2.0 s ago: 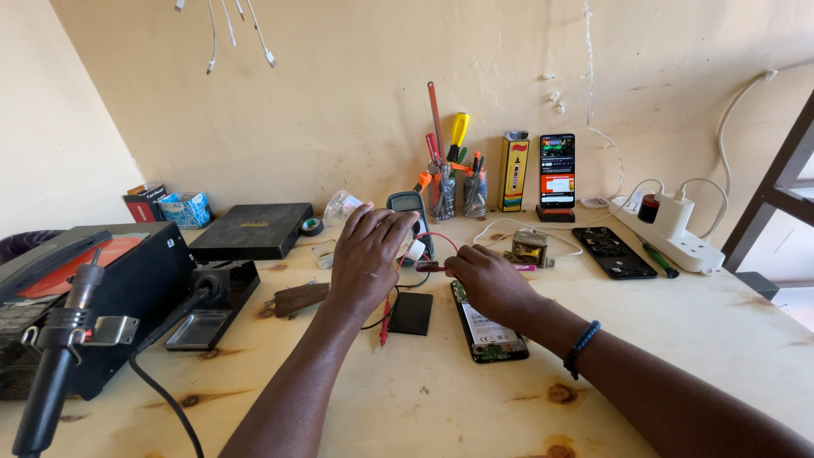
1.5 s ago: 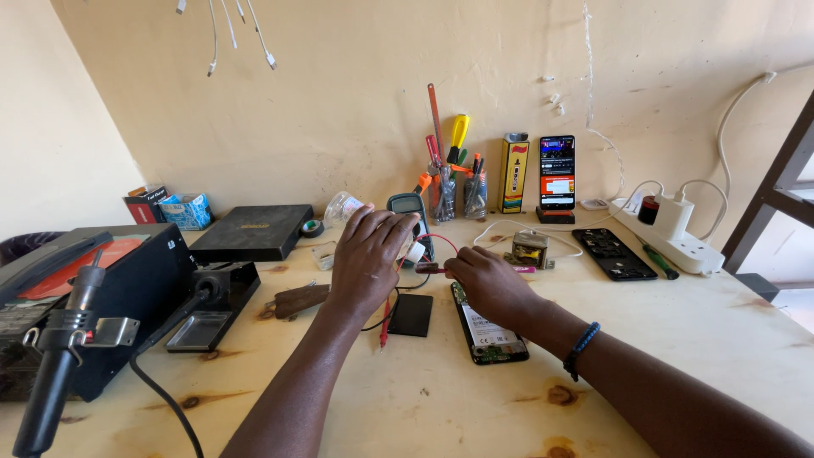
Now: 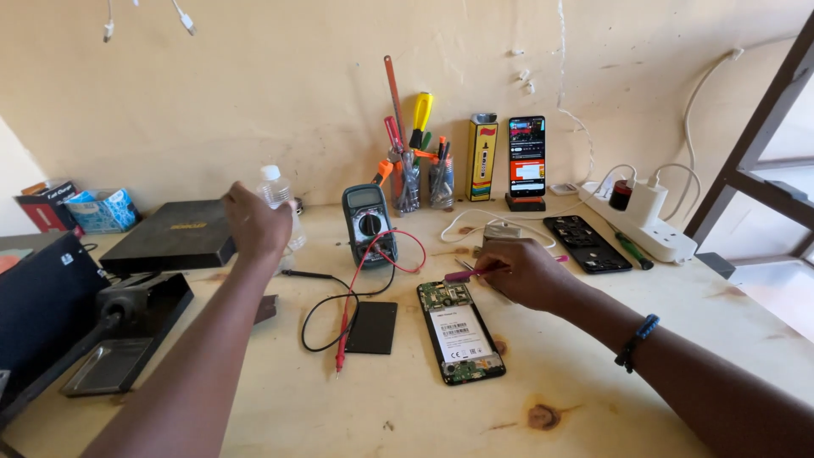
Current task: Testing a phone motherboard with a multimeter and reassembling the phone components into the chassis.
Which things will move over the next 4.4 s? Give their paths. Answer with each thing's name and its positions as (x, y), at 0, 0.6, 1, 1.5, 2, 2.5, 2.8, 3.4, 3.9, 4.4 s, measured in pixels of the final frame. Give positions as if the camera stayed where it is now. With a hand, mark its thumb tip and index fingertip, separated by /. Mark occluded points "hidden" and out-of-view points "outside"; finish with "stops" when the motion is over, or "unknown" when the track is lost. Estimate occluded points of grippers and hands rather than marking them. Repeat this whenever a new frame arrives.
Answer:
pink toothbrush: (490, 268) (497, 278) (490, 284) (491, 294) (483, 296) (489, 284) (486, 283) stops
left hand: (290, 205)/(242, 188) (462, 323)/(454, 300) (463, 334)/(465, 321) (468, 333)/(463, 323) (467, 334)/(463, 323) (464, 334)/(462, 318) stops
right hand: (482, 276)/(477, 269) (498, 278)/(496, 280) (495, 286)/(493, 288) (491, 294)/(497, 296) (480, 298)/(486, 297) (492, 282)/(494, 285) (491, 283)/(490, 282) (489, 288)/(486, 285) (487, 284)/(480, 281) (485, 277)/(483, 278)

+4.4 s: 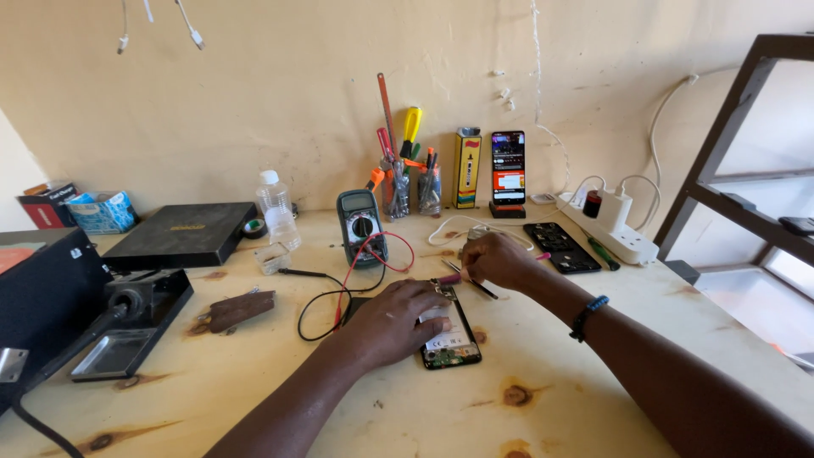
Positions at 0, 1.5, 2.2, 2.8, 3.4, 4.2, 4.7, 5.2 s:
pink toothbrush: (466, 276) (464, 273) (466, 272) (477, 261) (435, 232) (428, 110) (397, 150) (399, 156)
left hand: (445, 322)/(448, 304) (441, 315)/(443, 298) (441, 314)/(444, 297) (442, 315)/(444, 297) (374, 237)/(380, 230) (324, 239)/(325, 235) (331, 241)/(333, 238) (337, 240)/(337, 241)
right hand: (467, 273)/(465, 274) (460, 267)/(464, 272) (464, 269)/(466, 270) (478, 253)/(471, 258) (457, 246)/(441, 228) (430, 118)/(435, 108) (405, 144)/(415, 128) (416, 243)/(430, 239)

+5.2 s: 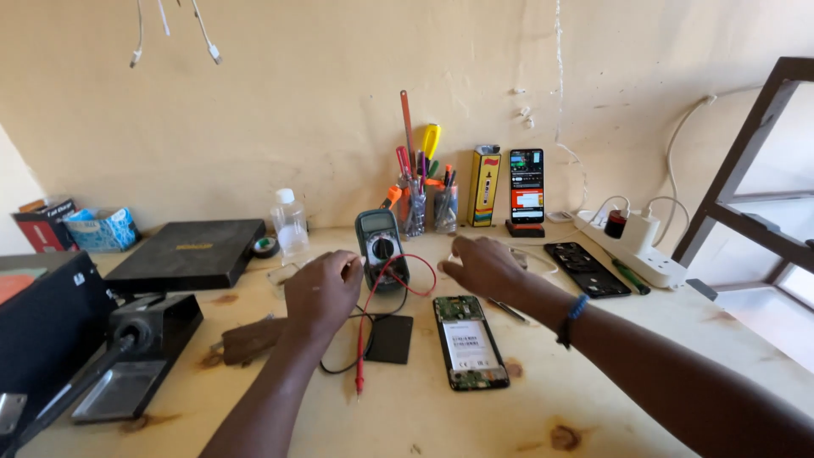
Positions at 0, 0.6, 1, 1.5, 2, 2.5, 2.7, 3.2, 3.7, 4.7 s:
opened smartphone with exposed motherboard: (468, 341) (457, 351) (439, 291) (408, 286) (414, 288) (418, 293) (419, 293) (420, 298) (414, 296) (378, 277)
left hand: (358, 263)/(357, 263) (407, 282)/(410, 287) (433, 243)/(432, 268) (385, 240)/(403, 220) (394, 246)/(424, 232) (401, 244)/(436, 238) (400, 244)/(439, 239) (406, 244)/(437, 243) (391, 242)/(433, 241) (339, 233)/(398, 242)
right hand: (438, 265)/(452, 260) (411, 348)/(456, 314) (421, 307)/(450, 273) (421, 309)/(419, 266) (419, 315)/(425, 262) (419, 311)/(421, 263) (439, 302)/(423, 264) (449, 306)/(420, 270) (446, 300)/(414, 267) (408, 320)/(407, 307)

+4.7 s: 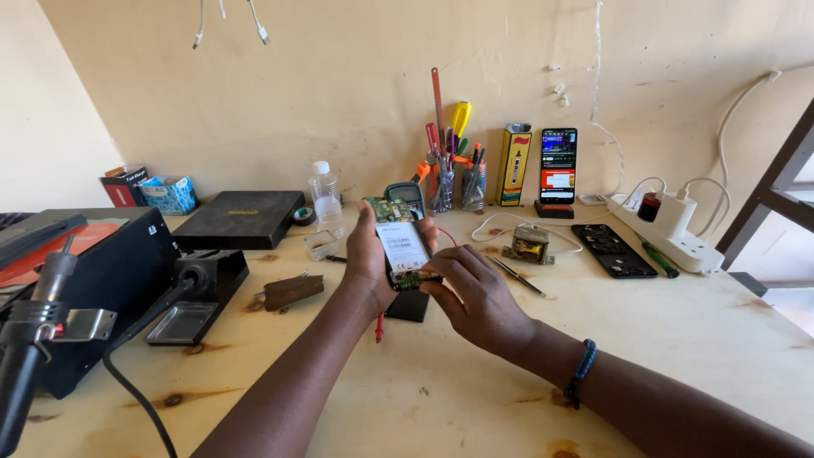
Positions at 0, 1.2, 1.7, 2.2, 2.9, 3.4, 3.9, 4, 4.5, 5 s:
opened smartphone with exposed motherboard: (401, 243) (397, 243) (399, 245) (400, 246) (401, 245) (399, 245) (400, 245) (399, 243) (363, 218) (354, 224)
left hand: (367, 202)/(422, 214) (354, 206)/(420, 222) (362, 211)/(426, 225) (362, 208)/(424, 227) (363, 207)/(426, 226) (362, 210)/(423, 227) (367, 215)/(425, 229) (360, 211)/(422, 229) (320, 188)/(375, 188) (313, 193)/(369, 196)
right hand: (424, 281)/(423, 269) (411, 291)/(409, 283) (418, 287)/(415, 283) (421, 293)/(416, 273) (418, 292)/(413, 276) (414, 289)/(413, 286) (417, 287)/(416, 291) (417, 285)/(416, 288) (517, 222)/(508, 219) (411, 316)/(418, 291)

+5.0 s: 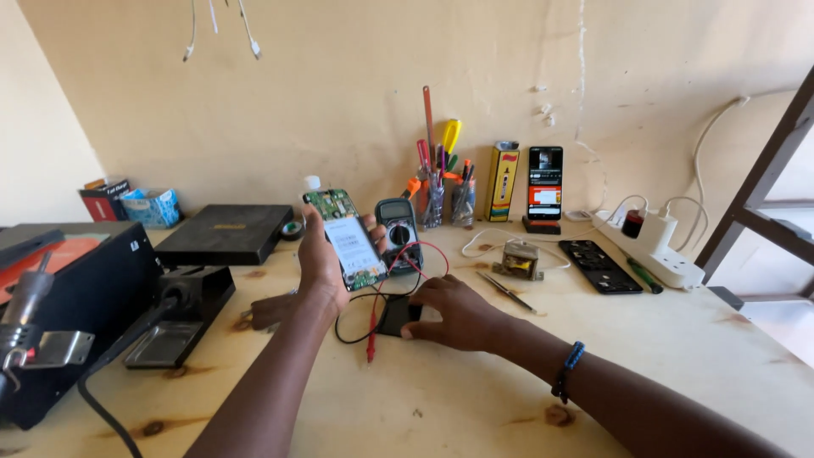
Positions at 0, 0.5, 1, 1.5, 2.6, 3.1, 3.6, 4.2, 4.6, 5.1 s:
opened smartphone with exposed motherboard: (347, 239) (374, 260) (397, 258) (420, 257) (422, 258) (392, 242) (394, 244) (392, 257) (390, 256) (380, 253)
flat black phone battery: (398, 317) (432, 329) (431, 278) (423, 278) (426, 266) (402, 250) (401, 253) (398, 260) (394, 260) (386, 253)
white charging cable: (477, 237) (477, 237) (477, 237) (477, 237) (477, 237) (477, 237) (477, 237) (479, 237) (477, 240) (489, 250)
left hand: (306, 208)/(362, 211) (339, 219)/(392, 235) (371, 215)/(398, 226) (386, 205)/(439, 231) (434, 265)/(430, 241) (403, 239)/(396, 215) (402, 237)/(396, 217) (395, 243)/(407, 235) (392, 236)/(402, 232) (377, 224)/(383, 241)
right hand: (405, 332)/(411, 306) (441, 352)/(439, 321) (437, 312)/(443, 276) (432, 302)/(427, 269) (433, 294)/(432, 261) (505, 249)/(496, 242) (473, 268)/(467, 269) (499, 226)/(492, 230) (501, 235)/(492, 237) (489, 217)/(482, 198)

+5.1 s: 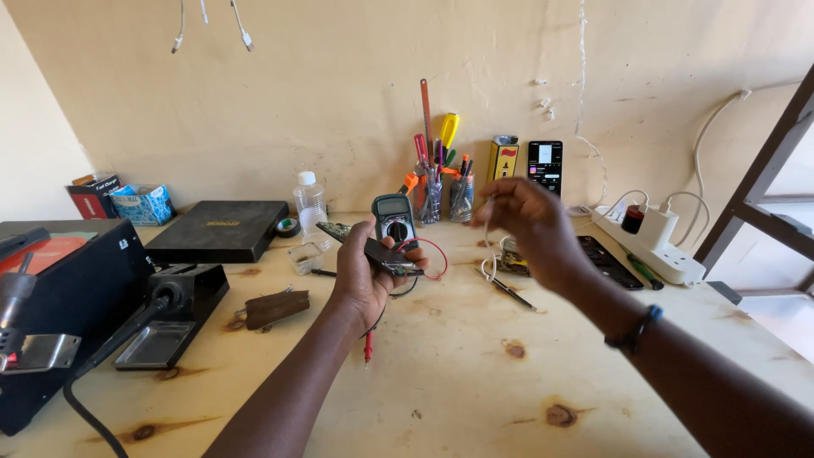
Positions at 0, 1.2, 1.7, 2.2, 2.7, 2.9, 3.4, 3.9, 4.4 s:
opened smartphone with exposed motherboard: (376, 251) (357, 261) (360, 262) (362, 267) (364, 262) (363, 264) (357, 258) (369, 258) (408, 234)
white charging cable: (488, 248) (491, 275) (492, 275) (493, 276) (493, 274) (492, 274) (490, 270) (495, 268) (483, 301)
left hand: (373, 221)/(380, 238) (372, 216)/(361, 269) (371, 224)/(362, 272) (378, 223)/(370, 279) (371, 232)/(371, 270) (372, 233)/(371, 270) (362, 226)/(369, 256) (395, 227)/(361, 267) (426, 251)/(404, 231)
right hand: (487, 214)/(480, 194) (425, 297)/(426, 294) (427, 299)/(432, 302) (428, 303)/(428, 301) (429, 302)/(433, 308) (429, 302)/(433, 308) (415, 310)/(429, 282) (419, 298)/(423, 286) (450, 266)/(446, 274)

